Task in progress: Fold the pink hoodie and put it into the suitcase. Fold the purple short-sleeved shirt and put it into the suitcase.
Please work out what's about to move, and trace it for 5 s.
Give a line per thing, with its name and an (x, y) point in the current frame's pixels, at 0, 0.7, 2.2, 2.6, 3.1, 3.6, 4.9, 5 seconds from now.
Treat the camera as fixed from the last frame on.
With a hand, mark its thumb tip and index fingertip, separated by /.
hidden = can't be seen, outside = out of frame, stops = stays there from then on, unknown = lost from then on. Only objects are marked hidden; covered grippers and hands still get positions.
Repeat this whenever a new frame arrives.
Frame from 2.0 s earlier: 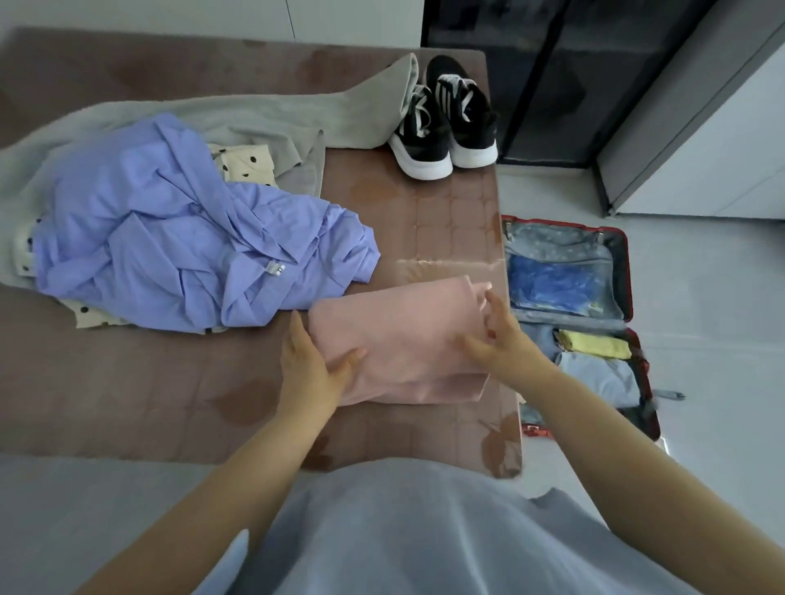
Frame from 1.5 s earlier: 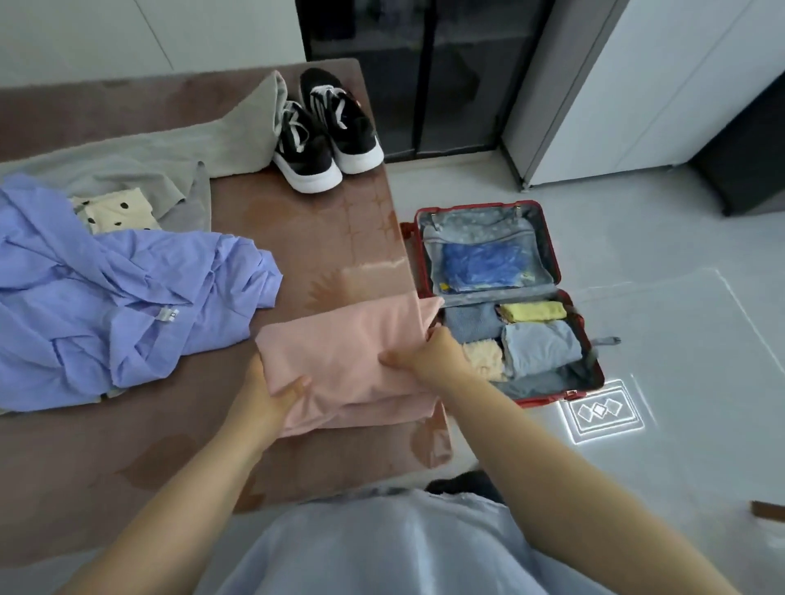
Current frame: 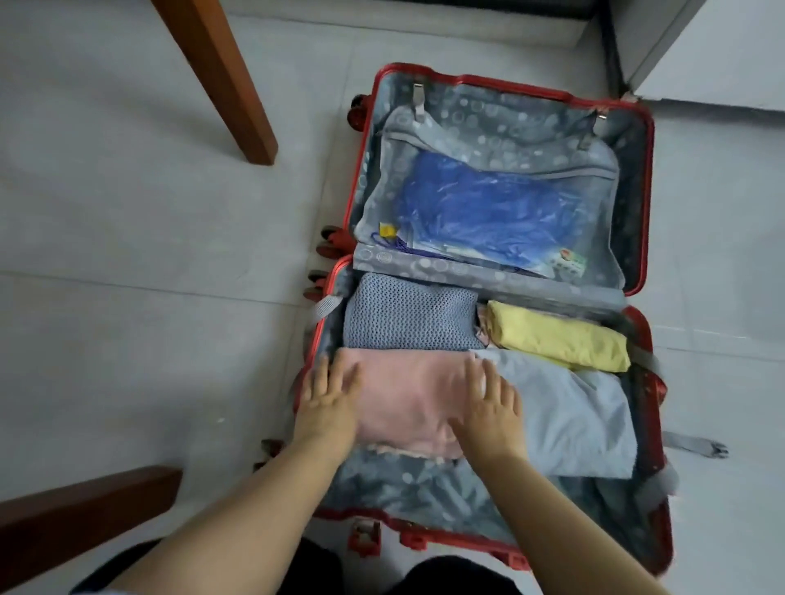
pink hoodie: (408, 399) (312, 428) stops

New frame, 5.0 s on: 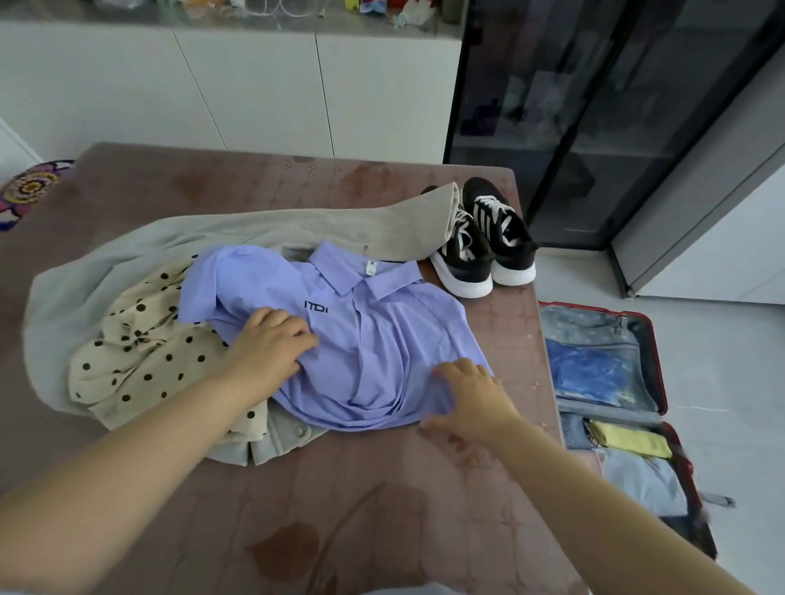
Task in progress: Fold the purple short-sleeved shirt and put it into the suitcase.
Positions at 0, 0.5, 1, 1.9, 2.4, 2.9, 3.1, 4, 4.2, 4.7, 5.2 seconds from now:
purple short-sleeved shirt: (356, 343) (382, 326) (397, 349) (404, 397) (391, 429) (390, 424) (383, 426) (371, 409) (372, 384) (386, 357) (390, 390)
left hand: (280, 377)/(301, 358) (255, 220)/(273, 217) (294, 451)/(309, 397) (324, 492)/(319, 454) (307, 360)/(319, 321) (239, 313)/(255, 280) (289, 269)/(288, 246) (309, 240)/(307, 243) (293, 204)/(294, 202) (287, 170)/(285, 164) (308, 296)/(295, 273)
right hand: (427, 415)/(433, 380) (540, 284)/(538, 282) (444, 439)/(470, 401) (566, 450)/(541, 461) (500, 503)/(495, 506) (427, 344)/(433, 293) (443, 364)/(423, 337) (399, 318)/(398, 313) (426, 246)/(429, 252) (474, 214)/(491, 237) (492, 245)/(499, 249)

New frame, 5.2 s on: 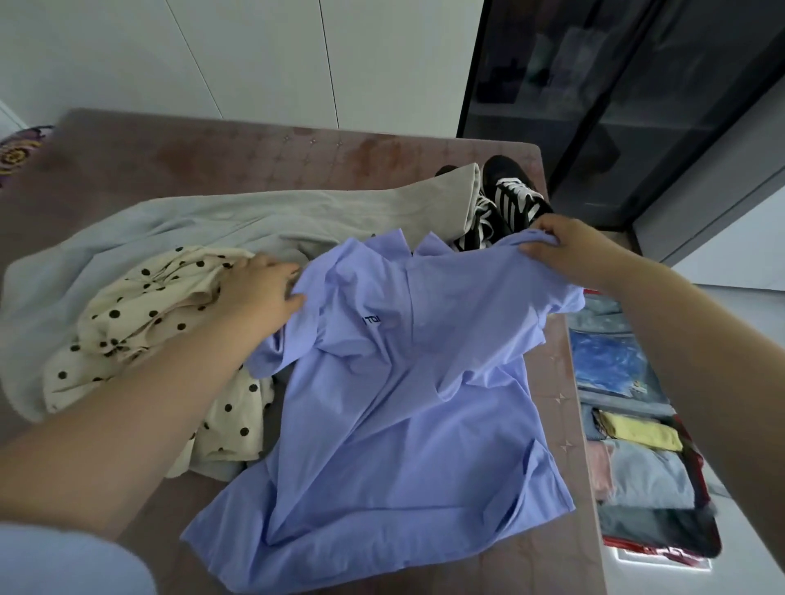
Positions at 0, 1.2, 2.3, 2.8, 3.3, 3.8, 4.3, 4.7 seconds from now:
purple short-sleeved shirt: (399, 405) (381, 426) (389, 404) (404, 403) (411, 409) (418, 417) (428, 436) (423, 430)
left hand: (308, 296)/(294, 269) (294, 287)/(313, 249) (346, 321)/(353, 296) (316, 340)/(304, 336) (466, 399)/(455, 362) (553, 570)/(592, 557) (515, 511)/(526, 505) (440, 341)/(457, 327)
right hand: (520, 244)/(529, 248) (362, 328)/(338, 314) (466, 325)/(478, 311) (545, 309)/(550, 300) (560, 326)/(566, 335) (604, 273)/(610, 288) (522, 349)/(502, 315) (539, 375)/(546, 333)

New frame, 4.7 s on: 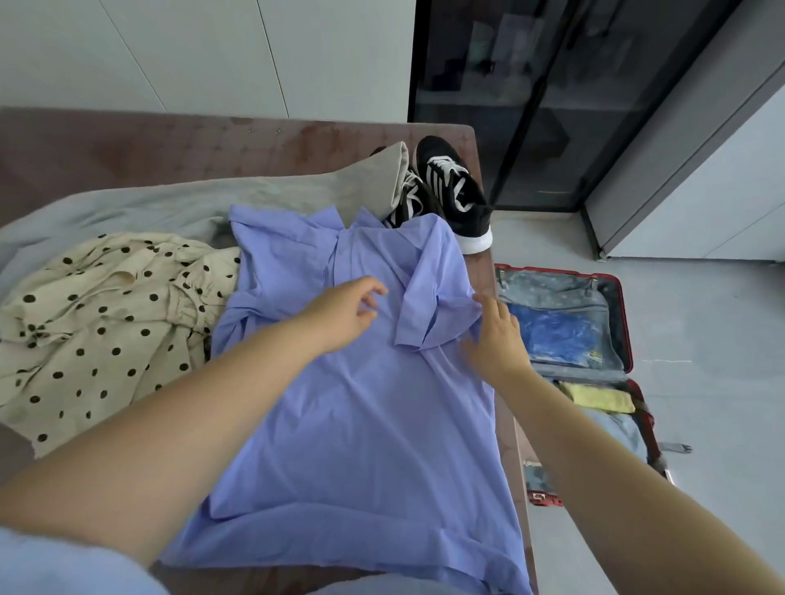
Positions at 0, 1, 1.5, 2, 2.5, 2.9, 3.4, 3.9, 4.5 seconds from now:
purple short-sleeved shirt: (362, 399) (352, 395) (352, 394) (326, 394) (346, 440) (341, 442) (348, 438) (310, 435) (289, 400)
left hand: (368, 310)/(385, 296) (264, 225)/(234, 190) (260, 214)/(254, 198) (179, 280)/(188, 227) (212, 495)/(236, 465) (180, 522)/(210, 500) (248, 339)/(246, 317) (153, 386)/(142, 370) (143, 314)/(142, 306)
right hand: (467, 338)/(474, 298) (420, 243)/(442, 223) (406, 286)/(428, 281) (464, 302)/(432, 299) (425, 490)/(419, 424) (423, 514)/(388, 496) (447, 336)/(451, 308) (471, 334)/(490, 330) (227, 522)/(244, 512)

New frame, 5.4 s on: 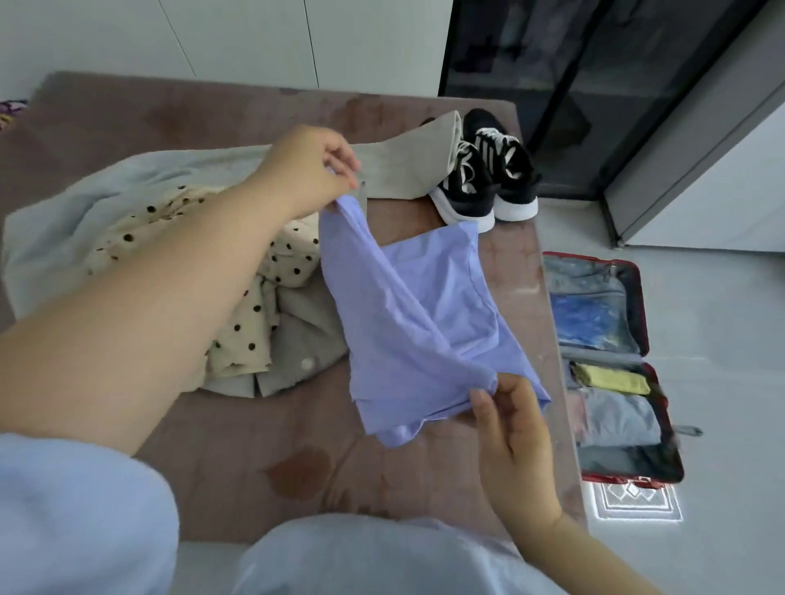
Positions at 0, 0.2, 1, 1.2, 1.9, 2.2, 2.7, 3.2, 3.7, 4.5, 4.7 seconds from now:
purple short-sleeved shirt: (417, 331) (442, 328) (443, 326) (440, 333) (440, 338) (437, 342) (437, 349) (458, 344) (453, 363) (624, 433) (725, 438)
left hand: (341, 175)/(360, 170) (450, 208)/(452, 186) (424, 415)/(418, 417) (415, 452)/(407, 457) (443, 376)/(424, 328) (373, 274)/(358, 240) (380, 271)/(360, 260) (396, 343)/(416, 324) (404, 345)/(372, 322) (614, 410)/(584, 370) (719, 414)/(672, 385)
right hand: (474, 382)/(474, 393) (537, 395)/(528, 396) (509, 406)/(516, 380) (511, 396)/(491, 365) (452, 325)/(452, 301) (461, 274)/(460, 246) (437, 283)/(430, 239) (536, 324)/(511, 309) (501, 358)/(528, 332) (676, 432)/(690, 444) (777, 442)/(767, 441)

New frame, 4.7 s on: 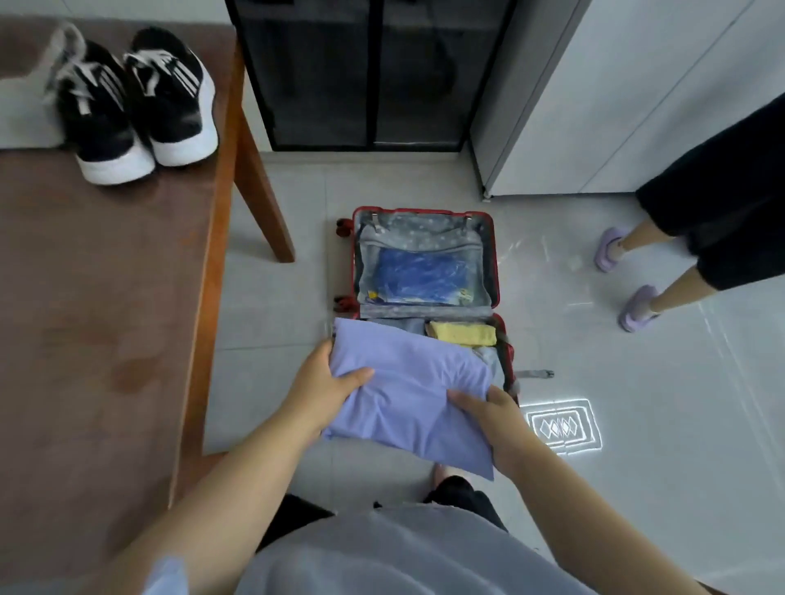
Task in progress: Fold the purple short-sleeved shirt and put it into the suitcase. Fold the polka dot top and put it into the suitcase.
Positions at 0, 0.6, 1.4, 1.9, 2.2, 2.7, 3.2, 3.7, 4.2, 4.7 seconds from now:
purple short-sleeved shirt: (411, 393) (488, 347) (467, 342) stops
left hand: (377, 369)/(353, 342) (453, 340)/(445, 324) (447, 357)/(436, 328) (247, 463)/(229, 410) outside outside outside outside outside outside
right hand: (446, 391)/(449, 390) (512, 343)/(513, 335) (483, 368)/(482, 343) (338, 409)/(334, 356) (194, 457)/(201, 397) outside outside outside outside (40, 260)/(58, 230)

